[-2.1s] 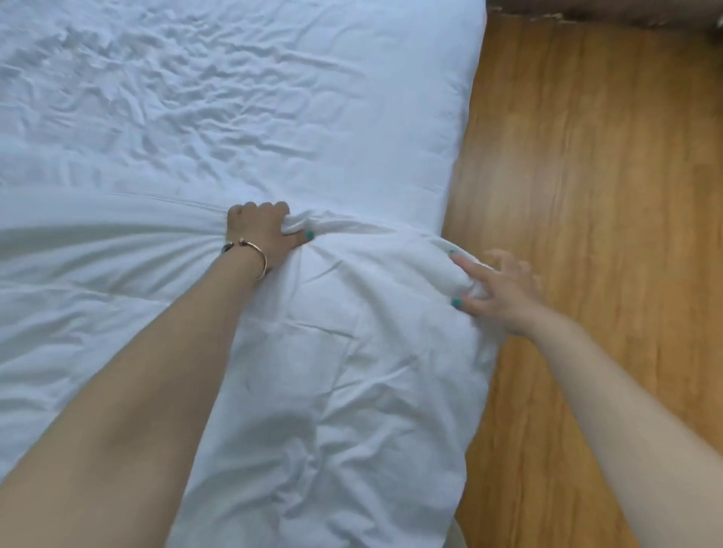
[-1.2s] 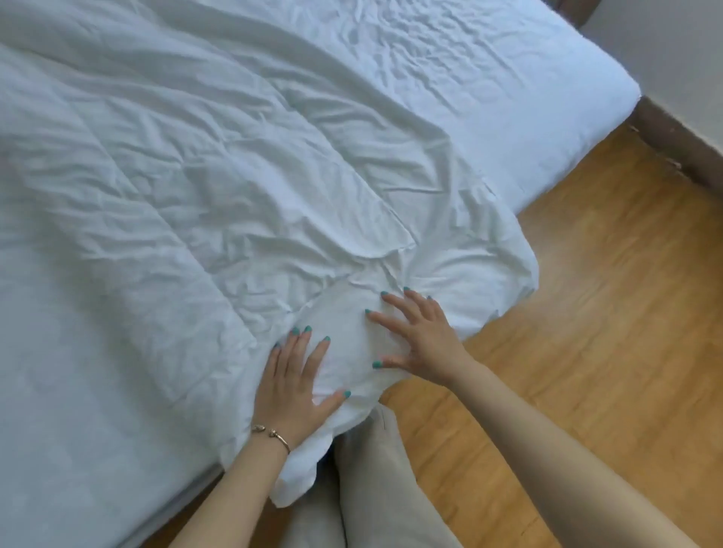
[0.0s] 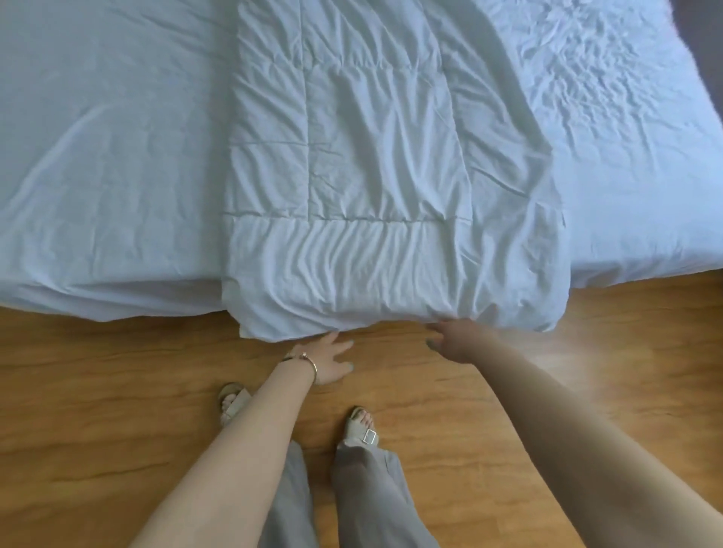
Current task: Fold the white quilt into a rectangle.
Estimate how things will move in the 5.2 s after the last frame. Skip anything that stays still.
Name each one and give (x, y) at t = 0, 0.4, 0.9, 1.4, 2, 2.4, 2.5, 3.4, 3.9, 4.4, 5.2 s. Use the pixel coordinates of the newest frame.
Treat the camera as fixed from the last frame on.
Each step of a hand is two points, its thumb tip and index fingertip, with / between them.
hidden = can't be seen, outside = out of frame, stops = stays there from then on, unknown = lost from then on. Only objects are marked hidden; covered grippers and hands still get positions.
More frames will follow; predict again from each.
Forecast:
white quilt: (384, 141) (384, 141) (384, 141) (384, 141) (384, 141) (384, 141) (384, 141) (384, 141) (384, 141) (384, 141) outside
left hand: (351, 366)/(350, 335) (265, 415)/(260, 389) (1, 510)/(24, 507) outside outside outside outside outside outside outside outside
right hand: (427, 339)/(426, 316) (329, 405)/(338, 386) (73, 438)/(111, 412) outside outside outside outside outside outside outside outside

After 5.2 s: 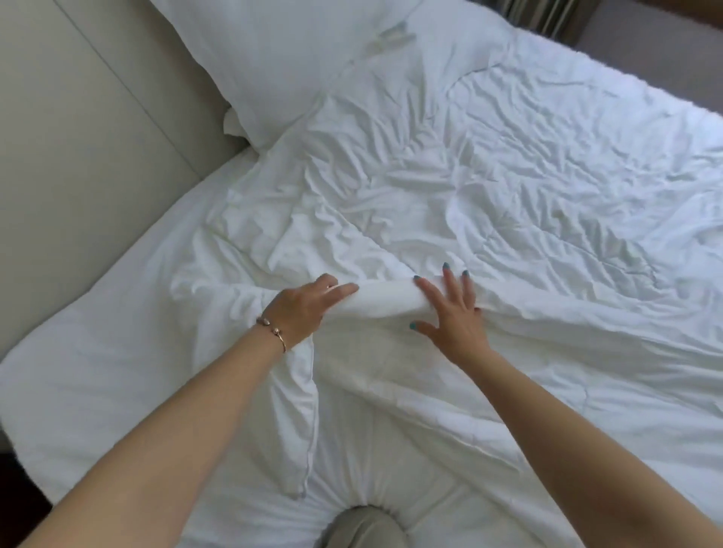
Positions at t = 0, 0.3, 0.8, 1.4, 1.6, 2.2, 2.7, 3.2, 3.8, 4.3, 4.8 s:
white quilt: (486, 350) (479, 295) (481, 280) (439, 234) (431, 208) (448, 234) (508, 281) (518, 280) (517, 291) (513, 275) (477, 267)
left hand: (314, 318)/(352, 288) (334, 192)/(382, 172) (419, 198)/(430, 168) (381, 209)/(402, 155) (366, 123)/(395, 93) (423, 109)/(423, 97) (470, 209)/(480, 168) (500, 176)/(509, 122) (533, 228)/(535, 203) (527, 228)/(530, 205) (500, 201)/(506, 189)
right hand: (415, 324)/(421, 279) (472, 208)/(476, 190) (454, 230)/(486, 208) (420, 157)/(427, 138) (422, 79)/(431, 78) (465, 189)/(488, 179) (584, 240)/(616, 206) (673, 239)/(678, 239) (568, 245)/(588, 231) (569, 246)/(589, 235) (566, 250)/(574, 247)

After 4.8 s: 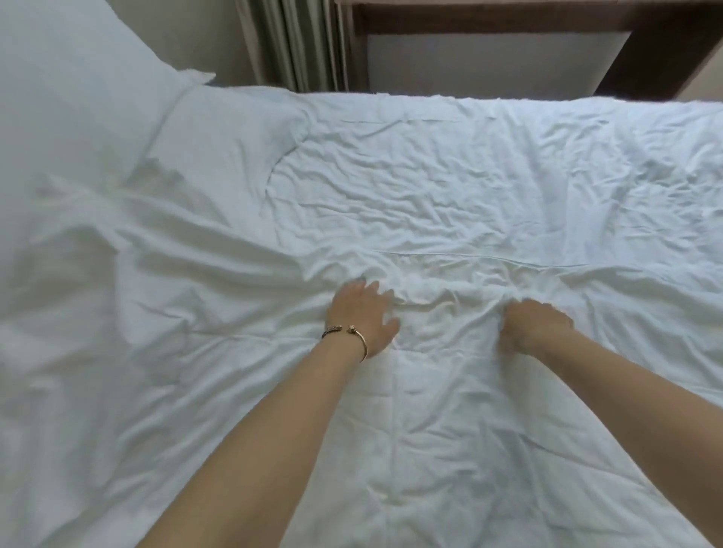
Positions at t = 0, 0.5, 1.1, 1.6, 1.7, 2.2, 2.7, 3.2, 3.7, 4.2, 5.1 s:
white quilt: (418, 395) (298, 372) (288, 369) (312, 365) (323, 374) (414, 404) outside outside outside outside outside
left hand: (397, 312)/(394, 286) (179, 278)/(150, 193) (161, 300)/(155, 251) (203, 236)/(223, 207) (205, 285)/(203, 234) (391, 382)/(401, 339) outside outside outside outside outside
right hand: (506, 325)/(508, 311) (249, 285)/(257, 225) (277, 318)/(276, 295) (270, 287)/(290, 261) (269, 308)/(289, 280) (482, 406)/(499, 371) outside outside outside outside outside

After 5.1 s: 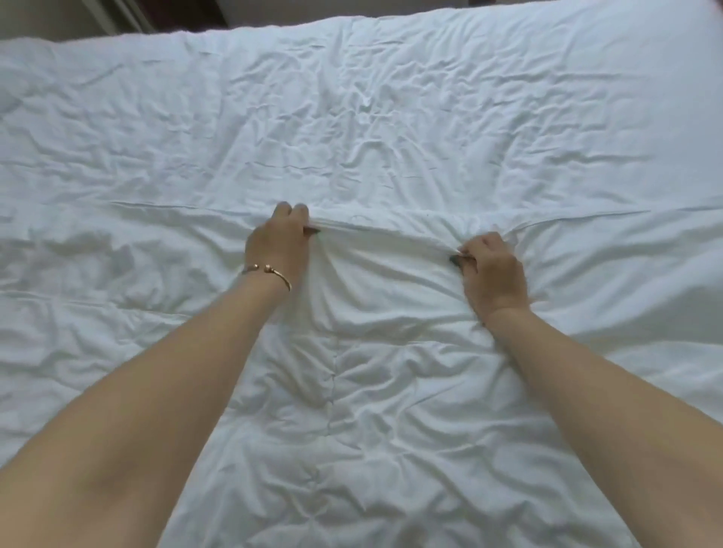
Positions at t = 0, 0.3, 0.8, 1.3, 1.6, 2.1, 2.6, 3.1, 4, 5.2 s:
white quilt: (350, 379) (360, 363) (370, 324) (375, 296) (371, 310) (399, 320) (522, 353) (589, 339) (557, 352) (711, 448)
left hand: (310, 226)/(299, 219) (385, 231)/(366, 200) (394, 244)/(379, 214) (388, 242)/(374, 218) (386, 244)/(375, 222) (382, 244)/(372, 218) (618, 257)/(591, 234) (635, 283)/(610, 233) (636, 265)/(611, 224) outside
right hand: (461, 254)/(466, 250) (460, 235)/(488, 212) (455, 242)/(467, 221) (449, 240)/(464, 213) (447, 242)/(464, 216) (447, 241)/(462, 219) (631, 247)/(644, 225) (669, 244)/(685, 217) (708, 232)/(710, 209) outside

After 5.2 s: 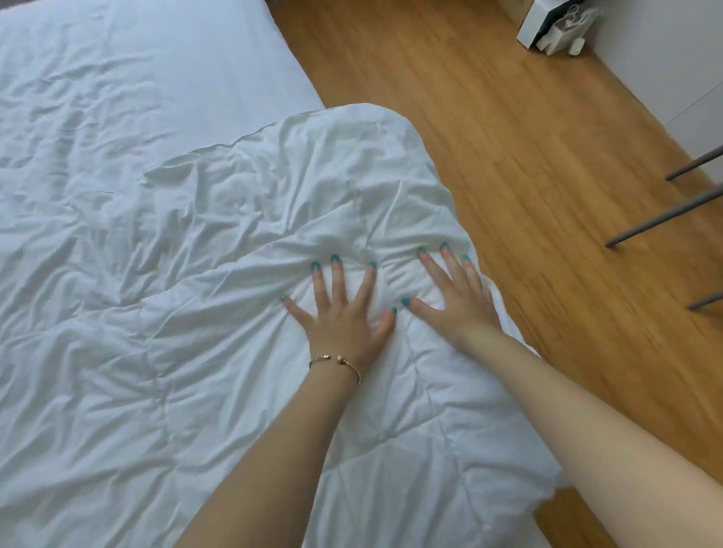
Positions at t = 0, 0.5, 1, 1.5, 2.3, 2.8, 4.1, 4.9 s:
white quilt: (237, 350) (308, 301) (315, 288) (335, 281) outside outside outside outside
left hand: (391, 305)/(369, 262) (399, 293)/(379, 251) (398, 294)/(377, 253) (396, 295)/(374, 257) (77, 374)/(93, 326) outside (35, 382)/outside (32, 384)/outside
right hand: (404, 298)/(421, 251) (432, 269)/(439, 245) (440, 278)/(435, 268) (436, 278)/(459, 245) (216, 324)/(204, 145) outside (59, 407)/(80, 359) (75, 409)/(89, 362)

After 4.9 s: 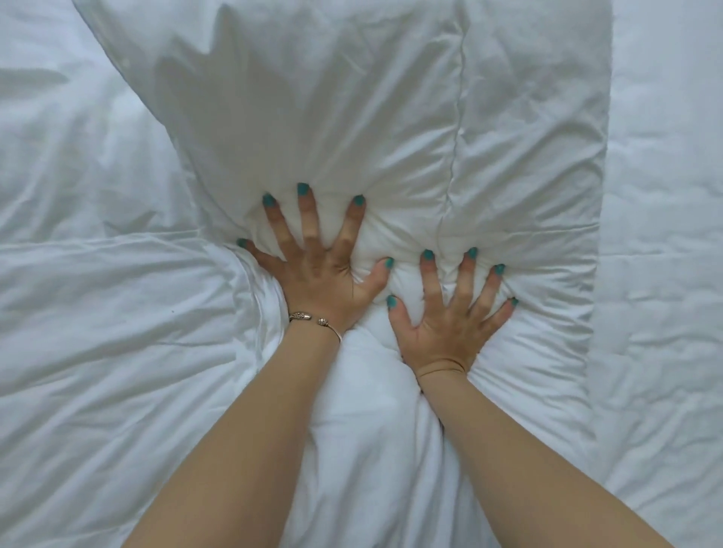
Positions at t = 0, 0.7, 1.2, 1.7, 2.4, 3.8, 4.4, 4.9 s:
white quilt: (294, 294) (288, 330) (183, 412) (42, 434) outside outside outside outside
left hand: (387, 255)/(350, 191) (391, 250)/(358, 187) (300, 498)/(319, 437) (227, 530)/(221, 479) outside outside outside outside
right hand: (393, 290)/(433, 250) (408, 277)/(448, 241) (314, 482)/(359, 433) (291, 470)/(348, 424) outside outside outside outside

